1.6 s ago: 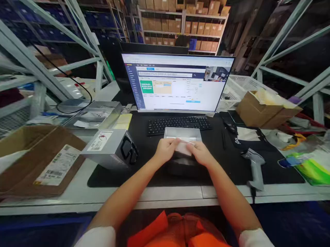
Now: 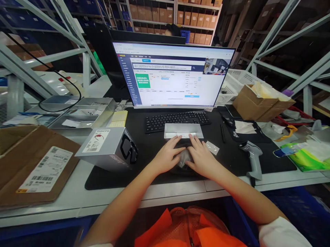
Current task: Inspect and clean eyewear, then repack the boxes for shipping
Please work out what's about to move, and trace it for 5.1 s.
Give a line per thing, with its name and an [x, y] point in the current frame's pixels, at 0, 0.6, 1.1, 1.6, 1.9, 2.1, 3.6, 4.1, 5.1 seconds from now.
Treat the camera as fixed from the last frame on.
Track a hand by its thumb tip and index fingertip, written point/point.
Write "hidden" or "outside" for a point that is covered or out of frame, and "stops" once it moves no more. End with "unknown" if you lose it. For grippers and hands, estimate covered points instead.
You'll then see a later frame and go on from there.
small white packet: [212, 148] [212, 148] [212, 148] [212, 148] [212, 148] [212, 148] [212, 148] [205, 153] [187, 167]
black glasses case: [185, 163] [181, 164] [184, 159] [187, 158] [188, 159] [188, 156] [190, 169] [187, 163] [183, 174]
gray pouch with blue drawstring: [184, 158] [182, 157] [186, 154] [190, 154] [192, 153] [198, 149] [223, 146] [226, 148] [226, 148]
left hand: [177, 155]/[186, 152] [173, 154]/[179, 153] [172, 152]/[182, 146] [172, 150]/[180, 143] [175, 149]/[181, 143] [176, 148]/[181, 143] [177, 158]/[185, 162] [181, 159]/[186, 158] [186, 182]/[191, 158]
right hand: [187, 161]/[187, 152] [186, 161]/[182, 163] [196, 155]/[194, 157] [203, 157]/[202, 157] [206, 157]/[205, 157] [212, 150]/[211, 149] [230, 138]/[230, 134] [207, 145]/[206, 147] [191, 164]/[184, 166]

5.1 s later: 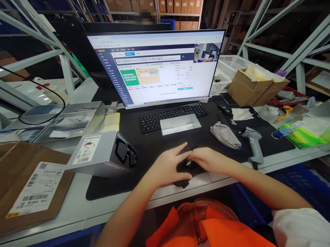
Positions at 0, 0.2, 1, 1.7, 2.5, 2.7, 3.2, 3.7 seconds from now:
small white packet: [189, 163] [188, 158] [189, 150] [188, 156] hidden hidden hidden hidden
black glasses case: [186, 169] [184, 167] [186, 161] [190, 163] [180, 116] [185, 112] [186, 119] [186, 122]
gray pouch with blue drawstring: [225, 136] [225, 136] [225, 136] [225, 136] [225, 136] [225, 136] [225, 136] [215, 134]
left hand: [189, 177]/[192, 153] [188, 174]/[189, 145] [187, 160]/[186, 149] [184, 154]/[184, 154] [179, 133]/[173, 131] [184, 125]/[179, 121] [185, 129]/[184, 115] [188, 132]/[187, 118]
right hand: [193, 158]/[186, 162] [191, 153]/[186, 153] [195, 147]/[196, 151] [194, 150]/[193, 152] [226, 123]/[217, 122] [225, 119]/[217, 119] [221, 120]/[214, 121] [226, 114]/[221, 116]

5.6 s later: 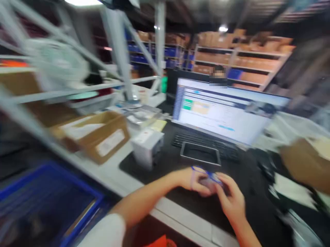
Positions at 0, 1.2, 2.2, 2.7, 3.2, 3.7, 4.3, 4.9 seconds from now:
gray pouch with blue drawstring: [208, 183] [205, 185] [208, 192] [194, 198] [205, 184] [206, 181] [211, 183] [215, 180]
left hand: [212, 200]/[215, 192] [208, 170]/[209, 169] [209, 180]/[207, 180] [200, 159]/[199, 161] [212, 187]/[214, 178] [212, 178]/[213, 177] [213, 175]/[217, 172] [218, 170]/[220, 168]
right hand: [218, 189]/[217, 183] [237, 182]/[230, 185] [259, 179]/[259, 185] [193, 224]/[192, 199] [210, 188]/[210, 182] [215, 177]/[215, 180] [222, 184]/[223, 190] [215, 186]/[212, 187]

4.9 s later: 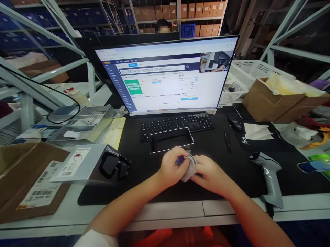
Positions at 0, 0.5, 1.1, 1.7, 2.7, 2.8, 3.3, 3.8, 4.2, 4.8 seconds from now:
gray pouch with blue drawstring: [188, 167] [199, 143] [184, 136] stops
translucent white sleeve: hidden hidden [220, 140] [187, 164] [186, 162] [185, 163] [190, 154] [183, 144] [171, 136] [185, 134]
red sports sunglasses: hidden hidden [221, 140] [187, 164] [186, 162] [186, 162] [190, 154] [207, 143] [216, 136] [203, 139]
white protective lens strip: hidden hidden hidden hidden hidden hidden hidden [220, 146] [220, 142] [205, 146]
left hand: [187, 158]/[188, 156] [175, 144]/[179, 143] [178, 145]/[173, 139] [176, 170]/[180, 151] [173, 175]/[168, 151] [173, 174]/[168, 151] [168, 162]/[170, 157] [157, 144]/[158, 144] [157, 141]/[163, 136] [183, 143]/[182, 144]
right hand: [189, 175]/[187, 177] [220, 143]/[212, 141] [237, 137]/[231, 143] [203, 158]/[199, 164] [196, 163]/[193, 156] [195, 165]/[191, 159] [195, 160]/[195, 151] [219, 144]/[216, 141] [234, 142]/[231, 140] [219, 142]/[220, 146]

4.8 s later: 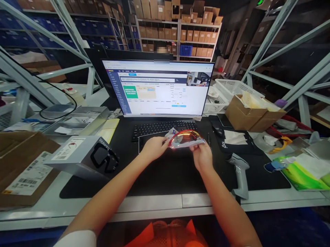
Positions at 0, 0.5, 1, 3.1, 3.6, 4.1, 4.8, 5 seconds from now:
red sports sunglasses: [186, 139] [172, 154] [166, 154] hidden hidden [122, 135] [127, 133] [125, 132]
white protective lens strip: [187, 144] [171, 162] [168, 161] hidden hidden hidden [152, 144] [154, 145]
silver inner box tray: [152, 141] [152, 141] [152, 141] hidden hidden [147, 148] [150, 146] [150, 146]
left hand: [169, 142]/[168, 144] [166, 163]/[170, 152] [163, 160]/[163, 155] unknown
right hand: [197, 140]/[198, 144] [180, 149]/[178, 153] [173, 155]/[175, 162] unknown

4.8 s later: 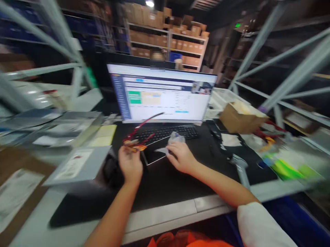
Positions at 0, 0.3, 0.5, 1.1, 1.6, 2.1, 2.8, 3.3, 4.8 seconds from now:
red sports sunglasses: [138, 139] [137, 139] [139, 141] [143, 143] [178, 151] [180, 146] [173, 148] [175, 147] [179, 132]
white cleaning tissue: [230, 140] [230, 140] [231, 137] [232, 136] [200, 140] [189, 138] [189, 154] [188, 152] [188, 138]
left hand: [138, 147]/[129, 145] [140, 143]/[129, 138] [143, 145]/[132, 138] [140, 147]/[132, 140] [164, 150]/[172, 141] [169, 150]/[179, 135] [170, 146]/[176, 134] [174, 147]/[179, 139] [170, 138]/[169, 132]
right hand: [167, 157]/[164, 150] [208, 138]/[206, 139] [222, 139]/[224, 139] [237, 120]/[236, 124] [203, 121]/[203, 128] [190, 132]/[185, 136] [187, 147]/[191, 153] [185, 147]/[188, 153] [184, 131]/[177, 131]

